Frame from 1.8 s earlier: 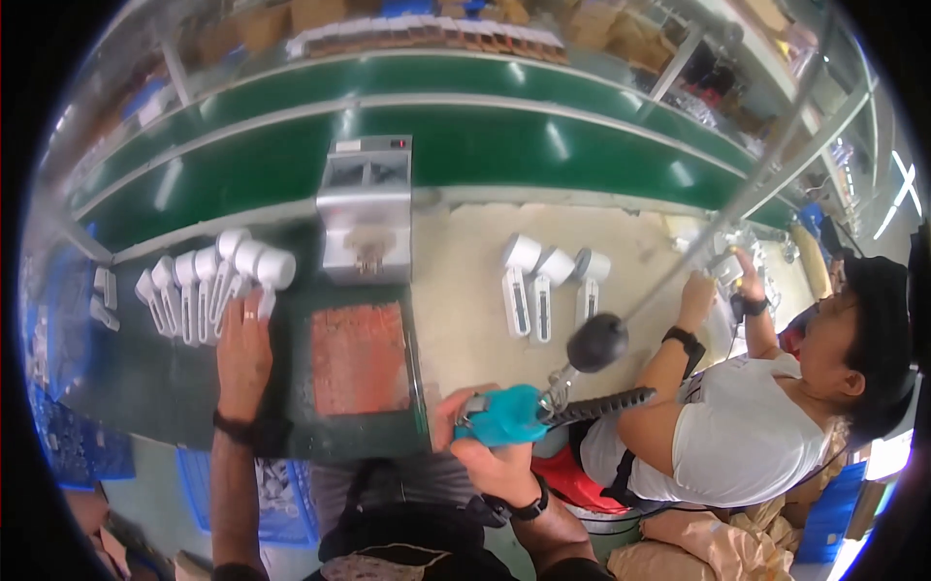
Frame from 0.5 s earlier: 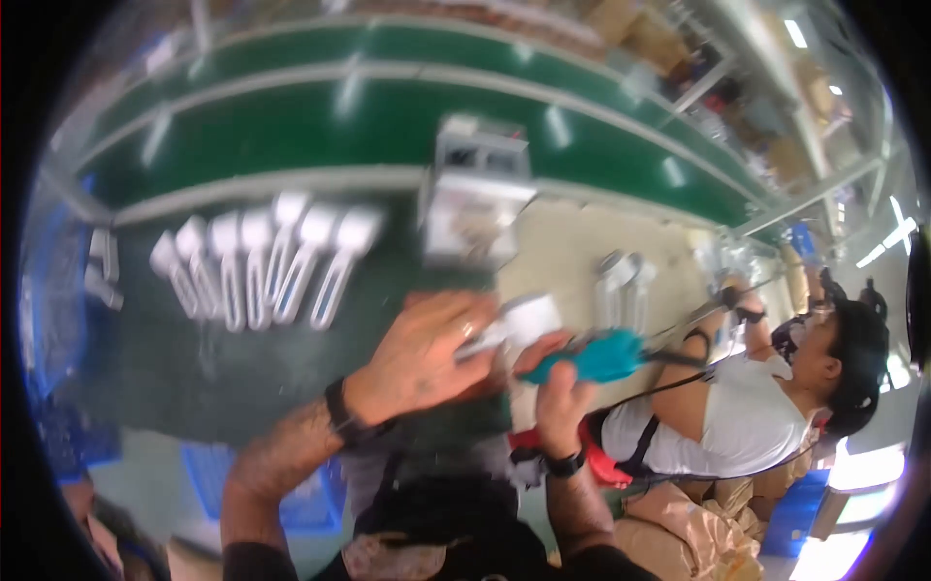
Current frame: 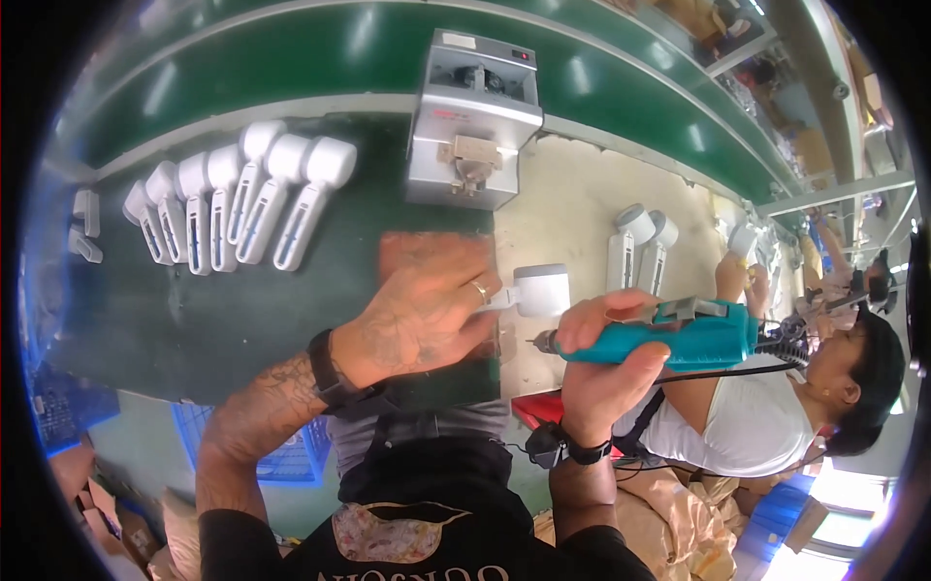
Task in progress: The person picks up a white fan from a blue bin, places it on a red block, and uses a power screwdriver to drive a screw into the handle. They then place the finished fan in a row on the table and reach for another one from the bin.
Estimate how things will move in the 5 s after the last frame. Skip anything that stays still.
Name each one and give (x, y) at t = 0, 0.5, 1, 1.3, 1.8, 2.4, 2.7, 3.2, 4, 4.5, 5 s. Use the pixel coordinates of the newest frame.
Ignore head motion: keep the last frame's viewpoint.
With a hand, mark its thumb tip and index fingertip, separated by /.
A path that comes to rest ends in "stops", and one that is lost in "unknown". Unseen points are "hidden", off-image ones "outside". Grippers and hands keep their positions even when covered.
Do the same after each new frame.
teal power screwdriver: (662, 337) (648, 200) (569, 111) (625, 209) (616, 207) (599, 209) (592, 187) (572, 111) (611, 253) (600, 253) (674, 383)
white handheld fan: (512, 295) (497, 277) (470, 275) (491, 275) (488, 275) (487, 275) (489, 275) (477, 277) (487, 274) (479, 284) (137, 258)
left hand: (492, 311)/(495, 288) (476, 288)/(481, 258) (480, 297)/(487, 254) (475, 295)/(484, 252) (477, 296)/(482, 254) (476, 295)/(483, 254) (477, 294)/(483, 253) (480, 296)/(489, 254) (470, 286)/(484, 255) (473, 301)/(484, 267) (151, 285)/(132, 272)
right hand: (667, 358)/(608, 294) (657, 201)/(586, 154) (530, 103)/(504, 105) (598, 199)/(550, 172) (598, 199)/(555, 177) (559, 209)/(535, 206) (563, 177)/(535, 179) (527, 104)/(503, 110) (586, 258)/(549, 225) (575, 266)/(546, 248) (682, 407)/(630, 353)

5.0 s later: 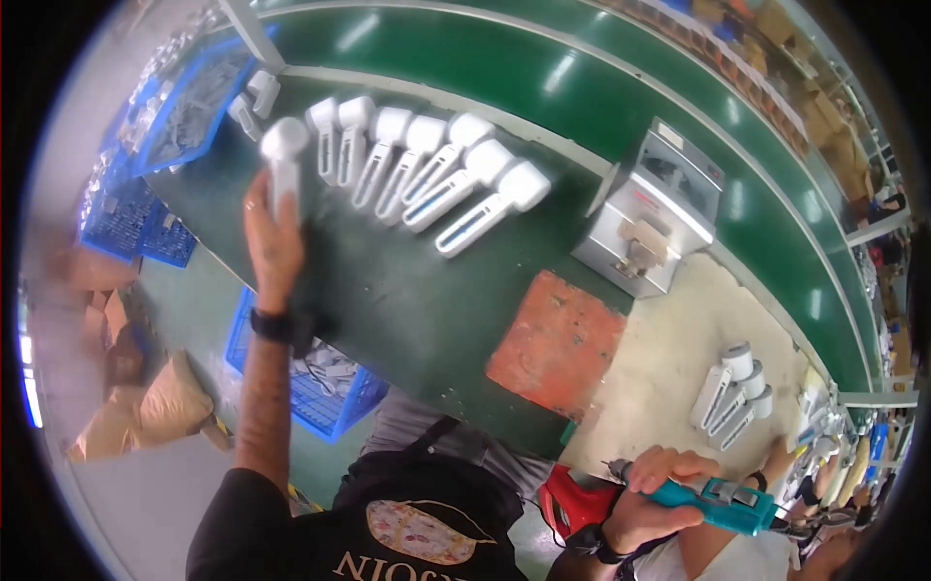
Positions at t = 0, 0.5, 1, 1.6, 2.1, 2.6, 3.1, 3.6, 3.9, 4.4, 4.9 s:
teal power screwdriver: (706, 501) (709, 494) (704, 497) (753, 406) (722, 223) (729, 326) (717, 320) (734, 306) (725, 230) (727, 357) (704, 362)
white handheld fan: (722, 383) (722, 383) (709, 363) (600, 350) (584, 336) (596, 341) (597, 340) (602, 339) (589, 333) stops
left hand: (286, 194)/(272, 173) (695, 356)/(681, 327) (697, 370)/(691, 347) (582, 353)/(603, 332) (578, 355)/(604, 324) (579, 354)/(602, 320) (578, 356)/(599, 325) (579, 354)/(598, 324) (579, 354)/(601, 326) (580, 345)/(604, 318) (573, 349)/(600, 323)
right hand: (703, 523)/(681, 462) (689, 517)/(674, 455) (680, 506)/(677, 450) (761, 410)/(731, 350) (693, 202)/(671, 199) (706, 316)/(681, 284) (689, 309)/(667, 293) (709, 276)/(680, 265) (696, 208)/(678, 202) (714, 353)/(686, 305) (685, 355)/(663, 329)

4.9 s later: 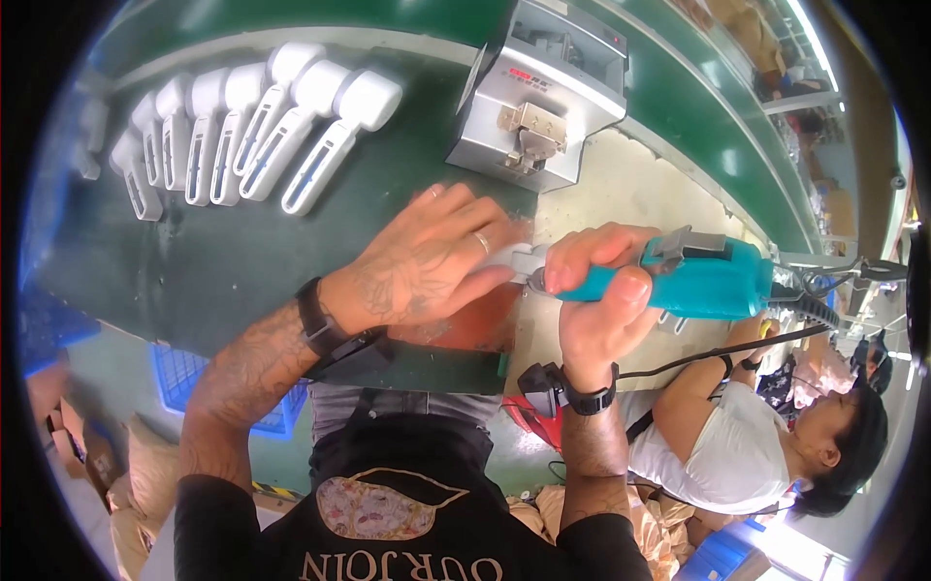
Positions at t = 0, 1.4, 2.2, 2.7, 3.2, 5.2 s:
teal power screwdriver: (666, 280) (696, 427) (683, 373) (692, 363) (687, 317) (708, 252)
white handheld fan: (512, 263) (122, 208) stops
white handheld fan: (681, 287) (681, 287) (601, 286) (539, 281) (518, 285) (522, 272)
left hand: (492, 275)/(517, 237) (546, 239)/(548, 213) (572, 296)/(581, 274) (509, 296)/(524, 260) (509, 300)/(520, 264) (509, 287)/(514, 249)
right hand: (643, 281)/(602, 239) (678, 451)/(647, 385) (659, 384)/(638, 325) (679, 395)/(631, 300) (699, 345)/(628, 240) (742, 272)/(648, 166)

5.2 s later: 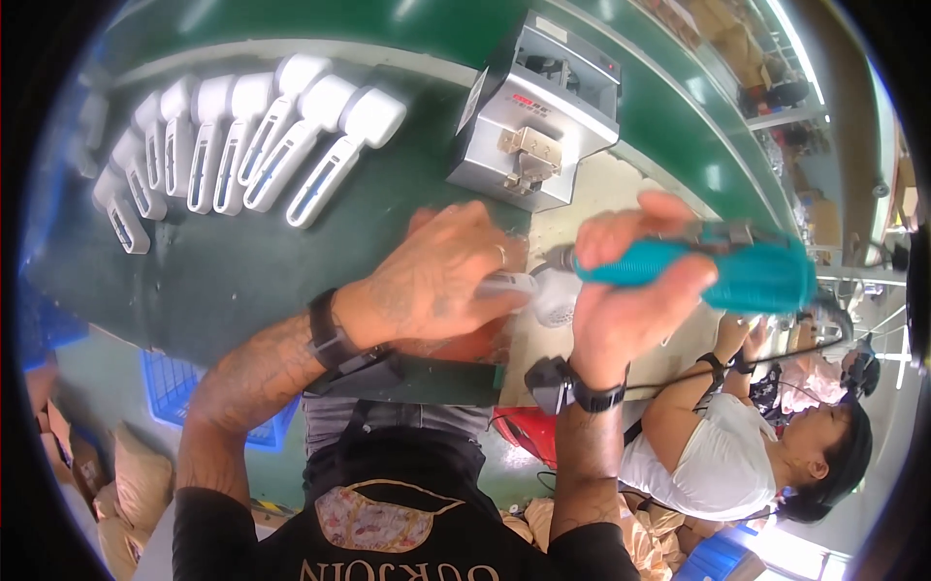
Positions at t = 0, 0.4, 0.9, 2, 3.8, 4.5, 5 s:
teal power screwdriver: (695, 270) (661, 128) (691, 270) (679, 231) (664, 316) (657, 408) (679, 419)
white handheld fan: (521, 289) (501, 281) (526, 293) (520, 290) (518, 288) (94, 244) (111, 228)
left hand: (507, 304)/(513, 268) (506, 311)/(515, 261) (502, 309)/(509, 271) (506, 308)/(508, 268) (497, 296)/(521, 256) (119, 270)/(99, 259) (565, 242)/(558, 206)
right hand: (725, 288)/(642, 193) (632, 105)/(589, 99) (682, 252)/(624, 206) (664, 216)/(609, 191) (634, 312)/(599, 281) (678, 436)/(638, 373) (667, 446)/(631, 373)

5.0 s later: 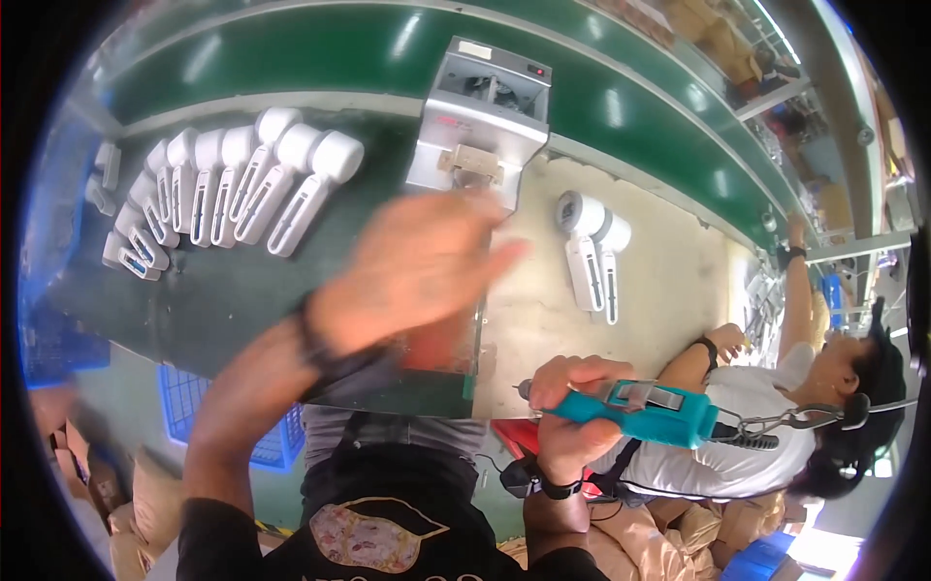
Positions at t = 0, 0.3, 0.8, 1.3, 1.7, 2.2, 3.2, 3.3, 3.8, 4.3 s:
teal power screwdriver: (633, 413) (628, 440) (610, 363) (623, 322) (553, 104) (575, 199) (558, 206) (562, 186) (535, 129) (580, 268)
white handheld fan: (582, 248) (582, 248) (500, 288) (458, 289) (436, 278) (446, 279) (447, 280) (447, 279) (435, 281) (450, 280)
left hand: (487, 242)/(477, 208) (586, 272)/(584, 237) (469, 314)/(495, 279) (444, 303)/(451, 267) (440, 301)/(447, 263) (438, 297)/(444, 260) (438, 299)/(438, 261) (439, 300)/(442, 263) (434, 298)/(442, 266) (433, 294)/(448, 259)
right hand: (613, 444)/(576, 367) (596, 462)/(573, 389) (570, 384)/(558, 321) (631, 355)/(555, 264) (514, 90)/(495, 98) (523, 180)/(498, 172) (511, 197)/(497, 199) (514, 168)/(502, 169) (494, 109)/(478, 118) (558, 266)/(521, 225)

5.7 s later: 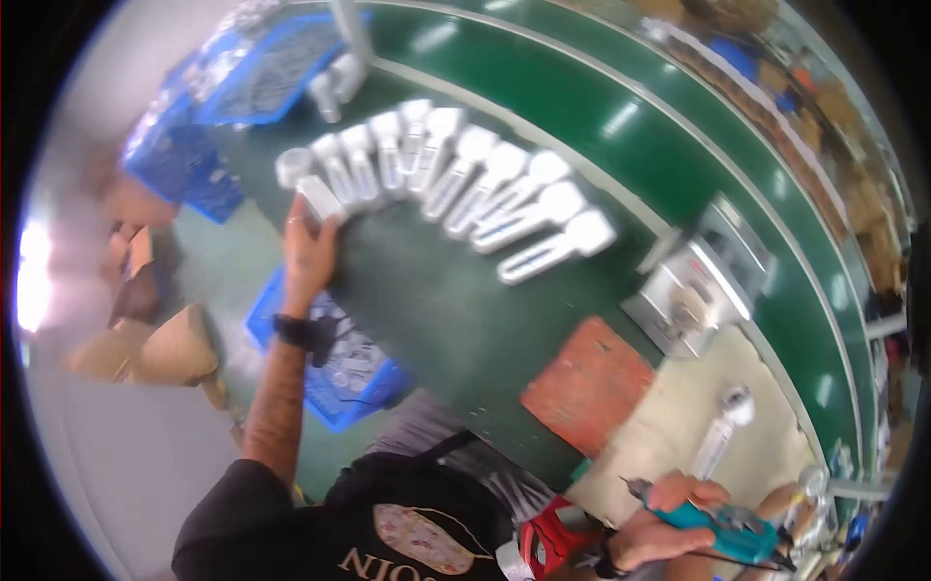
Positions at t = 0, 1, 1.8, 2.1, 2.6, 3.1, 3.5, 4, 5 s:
teal power screwdriver: (710, 524) (672, 565) (741, 486) (780, 335) (751, 325) (745, 399) (735, 399) (770, 344) (734, 432)
white handheld fan: (311, 186) (357, 202) stops
white handheld fan: (724, 428) (724, 428) (641, 400) (632, 394) stops
left hand: (312, 217)/(294, 193) (719, 440)/(703, 410) (618, 395)/(634, 376) (610, 403)/(634, 378) (607, 402)/(631, 373) (609, 403)/(629, 380) (606, 401)/(631, 379) (611, 398)/(632, 371) (611, 395)/(633, 372)
right hand: (705, 538)/(698, 482) (647, 570)/(651, 514) (739, 496)/(717, 430) (776, 315)/(748, 291) (738, 308)/(716, 295) (727, 392)/(715, 358) (714, 386)/(699, 371) (757, 318)/(736, 299) (724, 432)/(707, 389)

